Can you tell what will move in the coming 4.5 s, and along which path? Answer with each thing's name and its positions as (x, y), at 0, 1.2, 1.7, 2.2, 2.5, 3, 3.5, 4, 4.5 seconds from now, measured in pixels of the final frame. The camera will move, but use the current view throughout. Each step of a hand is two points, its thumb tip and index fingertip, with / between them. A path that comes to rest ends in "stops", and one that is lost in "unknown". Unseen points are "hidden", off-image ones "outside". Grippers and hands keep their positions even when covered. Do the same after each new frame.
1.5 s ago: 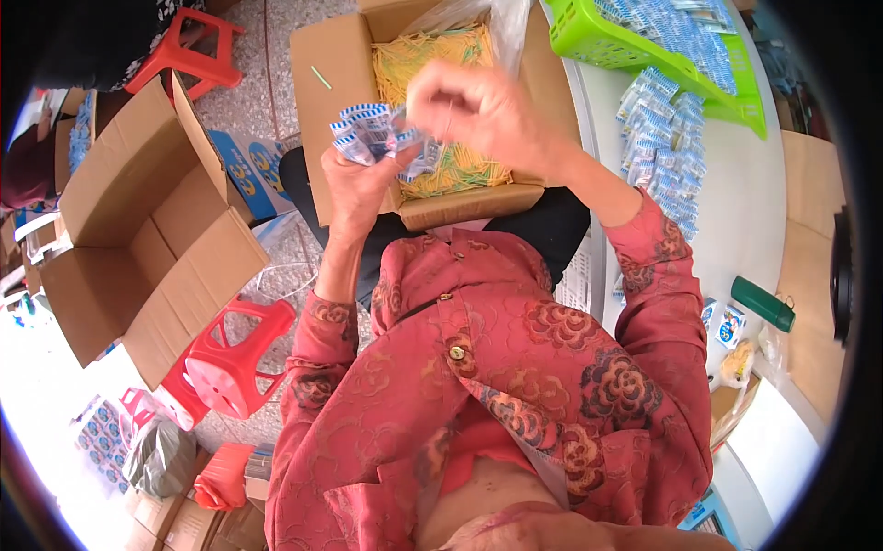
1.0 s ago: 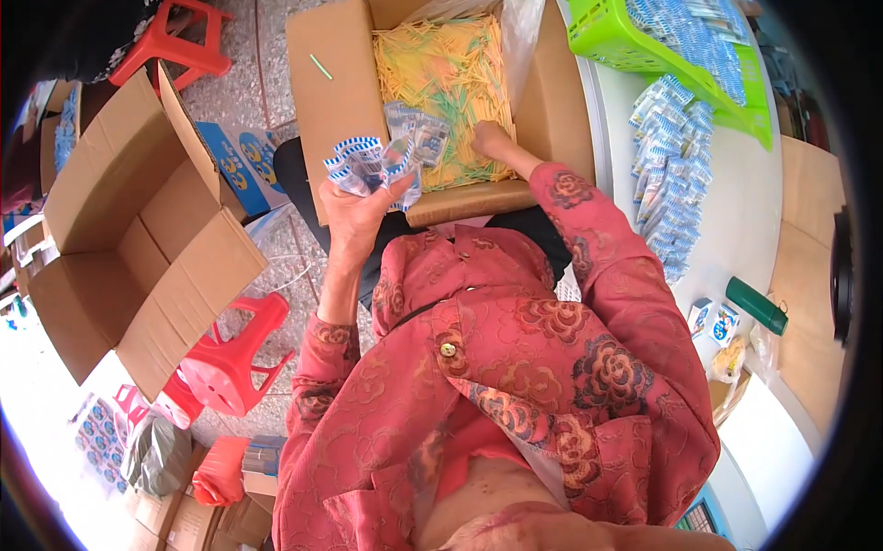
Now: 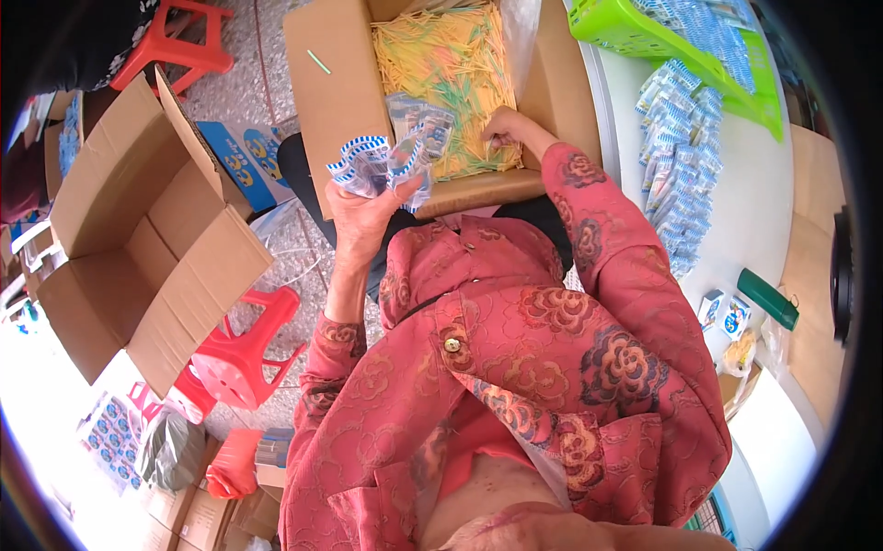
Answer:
stack of clear blue-striped bags: (356, 165) (403, 166) (413, 177) (419, 186) (429, 189) (421, 181) (411, 171) (381, 169) (346, 157)
clear blue-striped bag: (406, 171) (443, 174) (448, 181) (452, 183) (462, 187) (458, 183) (462, 165) (445, 169) (413, 145)
bunch of yellow sticks: (494, 143) (504, 133) (496, 166) (483, 136) (487, 133) (485, 143) (479, 153) (458, 175) (420, 151)
left hand: (415, 178)/(397, 153) (449, 183)/(440, 161) (459, 197)/(451, 180) (454, 199)/(442, 189) (447, 198)/(441, 185) (466, 189)/(463, 171) (463, 193)/(444, 160) (440, 178)/(417, 149) (401, 164)/(376, 135)
right hand: (480, 141)/(484, 136) (476, 150)/(476, 130) (476, 184)/(472, 173) (466, 171)/(466, 158) (469, 166)/(469, 154) (465, 172)/(469, 147) (482, 200)/(462, 138) (476, 190)/(451, 139) (455, 111)/(443, 98)

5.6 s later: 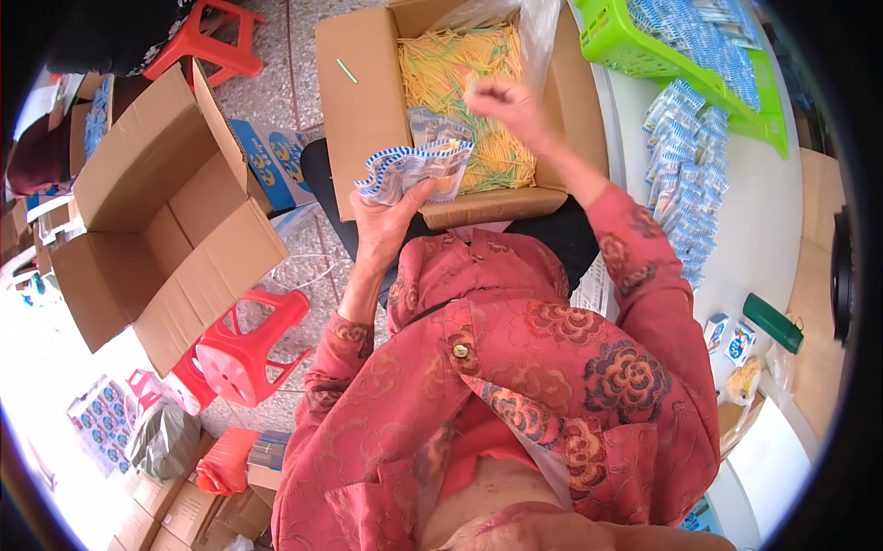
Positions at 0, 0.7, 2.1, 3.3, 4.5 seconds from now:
stack of clear blue-striped bags: (386, 175) (412, 165) (433, 141) (443, 164) (431, 154)
clear blue-striped bag: (440, 169) (465, 169) (489, 161) outside hidden
bunch of yellow sticks: (441, 180) hidden (495, 171) outside hidden
few pale green sticks: (472, 87) (464, 126) hidden hidden hidden
left hand: (425, 182)/(416, 163) (456, 179)/(450, 158) (482, 165)/(473, 132) (455, 165)/(459, 152) (476, 171)/(474, 147)
right hand: (466, 111)/(461, 109) (468, 146)/(464, 139) (511, 152)/(483, 105) outside (497, 151)/(504, 137)

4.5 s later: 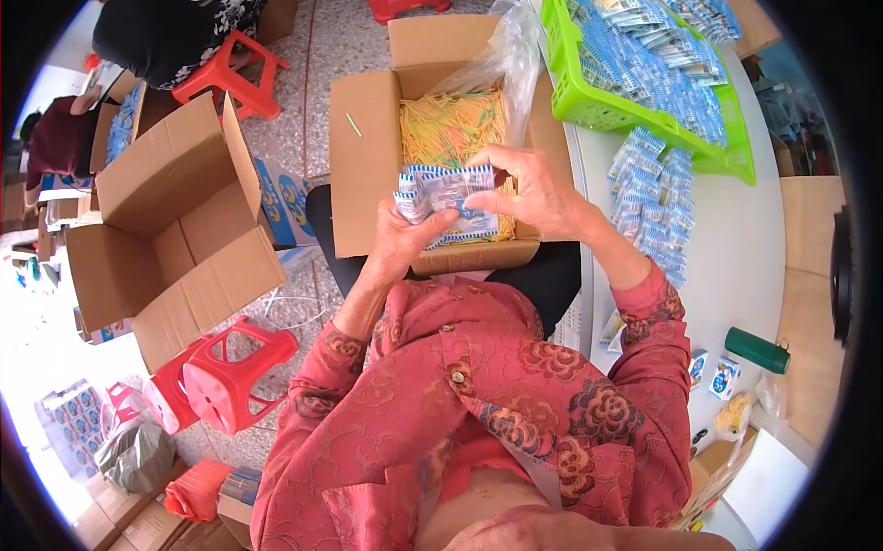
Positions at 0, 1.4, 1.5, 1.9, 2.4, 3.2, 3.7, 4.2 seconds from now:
stack of clear blue-striped bags: (418, 197) (386, 176) (382, 177) (355, 189) (376, 204) (383, 206) (388, 222) (412, 219)
clear blue-striped bag: (462, 205) (423, 190) (424, 187) (394, 194) (412, 212) (421, 216) (425, 235) (442, 227)
bunch of yellow and green sticks: hidden hidden hidden hidden hidden hidden (469, 228) (497, 178)
left hand: (454, 213)/(454, 193) (433, 198)/(423, 178) (428, 193)/(419, 176) (399, 201)/(386, 180) (413, 218)/(407, 202) (422, 221)/(413, 203) (427, 239)/(418, 219) (444, 238)/(442, 225)
right hand: (470, 194)/(477, 184) (440, 192)/(433, 175) (431, 181)/(424, 165) (473, 151)/(474, 156) (481, 174)/(483, 176) (486, 179)/(492, 177) (462, 235)/(467, 236) (486, 188)/(480, 183)

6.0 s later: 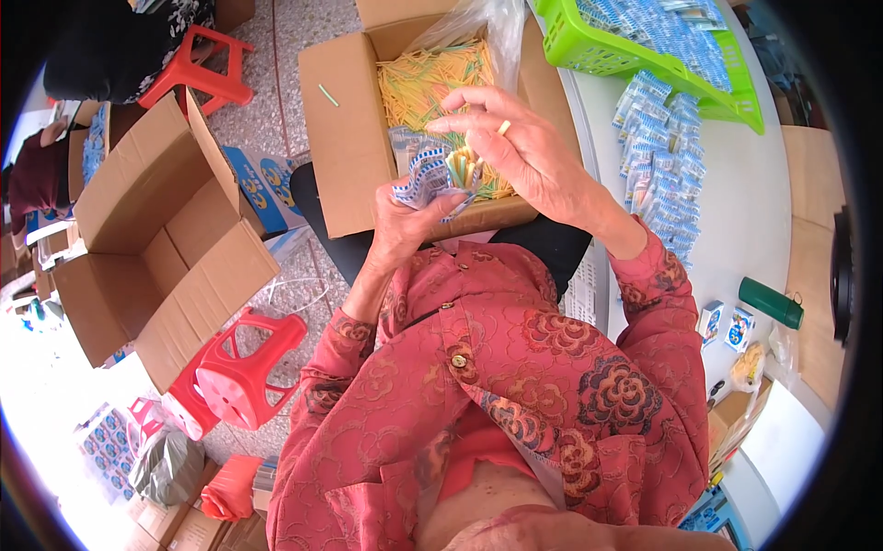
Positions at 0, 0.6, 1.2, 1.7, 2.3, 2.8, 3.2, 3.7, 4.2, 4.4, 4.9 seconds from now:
stack of clear blue-striped bags: (421, 176) (405, 175) (400, 159) (402, 158) (401, 185) (392, 138) (414, 151) (410, 160) (401, 155) (372, 145) (345, 168)
clear blue-striped bag: (455, 185) (451, 175) (471, 157) (540, 86) outside hidden hidden hidden hidden hidden hidden
clear blue-striped bag: hidden hidden hidden hidden hidden (425, 157) (449, 164) (450, 172) (444, 173) (421, 158) (385, 171)
bunch of yellow and green sticks: (465, 167) (450, 156) (470, 162) (535, 93) outside hidden hidden hidden hidden hidden hidden
left hand: (458, 194)/(455, 177) (451, 191)/(442, 163) (444, 172)/(435, 150) (436, 164)/(430, 154) (419, 190)/(415, 179) (433, 150)/(423, 135) (455, 167)/(454, 152) (446, 179)/(443, 161) (442, 176)/(436, 160) (424, 162)/(415, 149) (387, 175)/(376, 161)
right hand: (472, 144)/(448, 130) (486, 153)/(460, 123) (491, 154)/(484, 140) (543, 94)/(530, 67) outside outside (448, 148)/(461, 133) (459, 156)/(452, 136) (451, 173)/(446, 155) (425, 150)/(424, 138) (450, 83)/(451, 88)

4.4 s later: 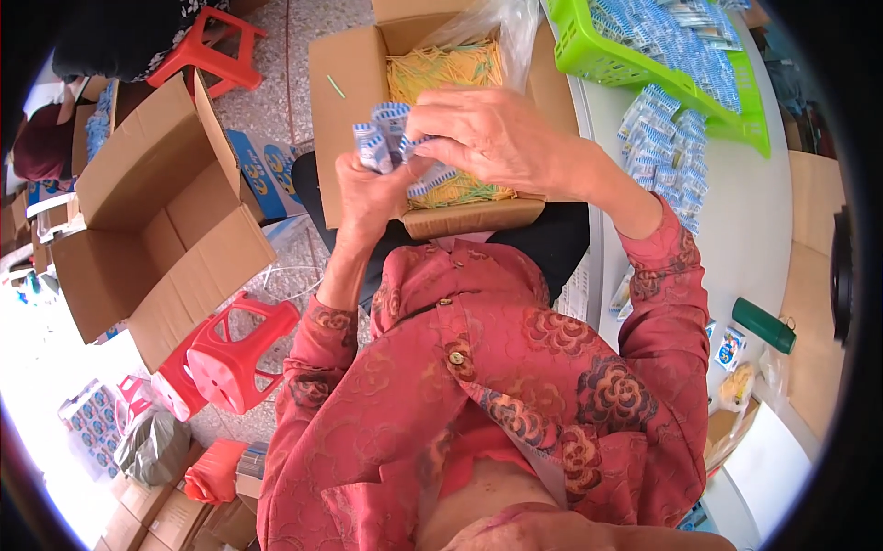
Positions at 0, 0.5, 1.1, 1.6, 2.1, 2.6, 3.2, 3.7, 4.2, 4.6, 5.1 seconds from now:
stack of clear blue-striped bags: (375, 141) (347, 161) (364, 175) (366, 172) (362, 176) (363, 189) (384, 192) (415, 182) (417, 172) (418, 167) (424, 174)
clear blue-striped bag: (422, 157) (386, 167) (401, 178) (403, 177) (401, 181) (404, 197) (422, 200) (443, 189) (447, 180) stops
bunch of mostly green sticks: hidden hidden hidden (460, 122) (475, 118) (472, 183) (473, 148) (479, 140) (454, 155) stops
left hand: (425, 160)/(418, 147) (388, 171)/(379, 156) (401, 182)/(393, 167) (404, 178)/(397, 165) (401, 187)/(394, 171) (404, 204)/(397, 184) (423, 206)/(417, 188) (445, 194)/(441, 178) stops
right hand: (427, 150)/(426, 137) (458, 83)/(459, 88) (457, 122)/(469, 122) (462, 121)/(469, 120) (465, 127)/(475, 130) (466, 197)/(469, 193) (464, 167)/(463, 163) (456, 168)/(455, 161) (457, 169)/(441, 142) (478, 137)/(452, 125) (463, 157)/(423, 142)

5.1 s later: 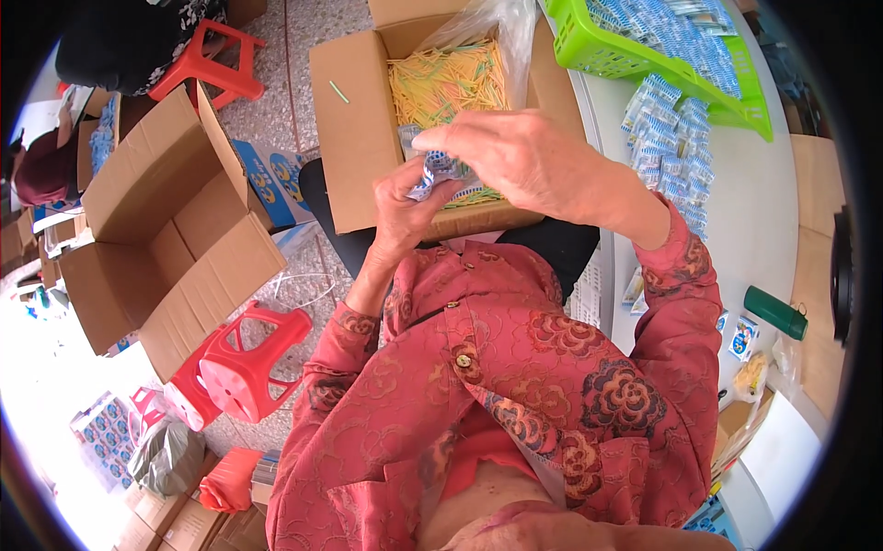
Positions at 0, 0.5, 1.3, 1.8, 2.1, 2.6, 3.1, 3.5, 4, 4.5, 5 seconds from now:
stack of clear blue-striped bags: (430, 174) (421, 175) (410, 174) (394, 165) (391, 152) (397, 151) (393, 152) (399, 150) (394, 160) (412, 138) (420, 161)
clear blue-striped bag: (457, 174) (452, 171) (443, 169) (455, 154) (456, 134) (465, 135) (490, 73) outside outside hidden hidden
bunch of mostly green sticks: (456, 158) (455, 164) (453, 154) (452, 146) (457, 143) (461, 147) (487, 86) outside hidden hidden hidden
left hand: (452, 186)/(450, 174) (444, 185)/(444, 169) (444, 181)/(441, 167) (433, 169)/(424, 149) (424, 163)/(413, 141) (429, 160)/(427, 144) (427, 160)/(420, 146) (410, 154)/(411, 148) (404, 158)/(403, 149) (432, 142)/(429, 128) (433, 169)/(433, 154)
right hand: (469, 153)/(429, 139) (492, 156)/(483, 148) (476, 166)/(438, 136) (483, 139)/(475, 122) (482, 116)/(480, 112) (470, 140)/(454, 116) (502, 75)/(482, 46) outside outside (475, 40)/(472, 11) (446, 137)/(451, 125)

